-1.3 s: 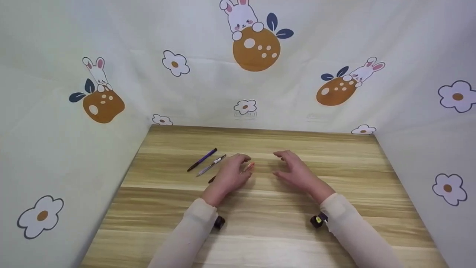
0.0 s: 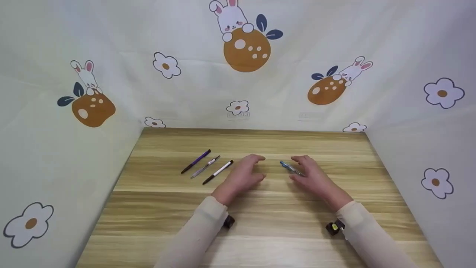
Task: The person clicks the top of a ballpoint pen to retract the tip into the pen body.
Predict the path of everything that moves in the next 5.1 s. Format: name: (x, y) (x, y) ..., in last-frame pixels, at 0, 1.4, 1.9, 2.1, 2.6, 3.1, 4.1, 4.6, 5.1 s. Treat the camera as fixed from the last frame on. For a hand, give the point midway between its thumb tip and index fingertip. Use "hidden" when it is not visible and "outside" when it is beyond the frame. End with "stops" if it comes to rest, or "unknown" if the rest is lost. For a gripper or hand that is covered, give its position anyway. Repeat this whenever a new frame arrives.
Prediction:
blue ballpoint pen: (293, 170) (294, 170) (294, 170) (294, 170) (293, 170) (288, 166) (273, 166) stops
left hand: (262, 169) (269, 171) (271, 171) (272, 171) (271, 170) (269, 164) (270, 157) stops
right hand: (288, 169) (295, 176) (296, 176) (296, 176) (296, 176) (289, 174) (272, 179) stops

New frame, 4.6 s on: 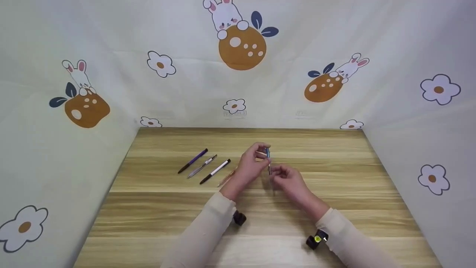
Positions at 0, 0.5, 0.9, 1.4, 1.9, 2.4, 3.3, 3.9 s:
left hand: (268, 155) (267, 155) (267, 154) (265, 154) (262, 155) (257, 158) (248, 161) (246, 162)

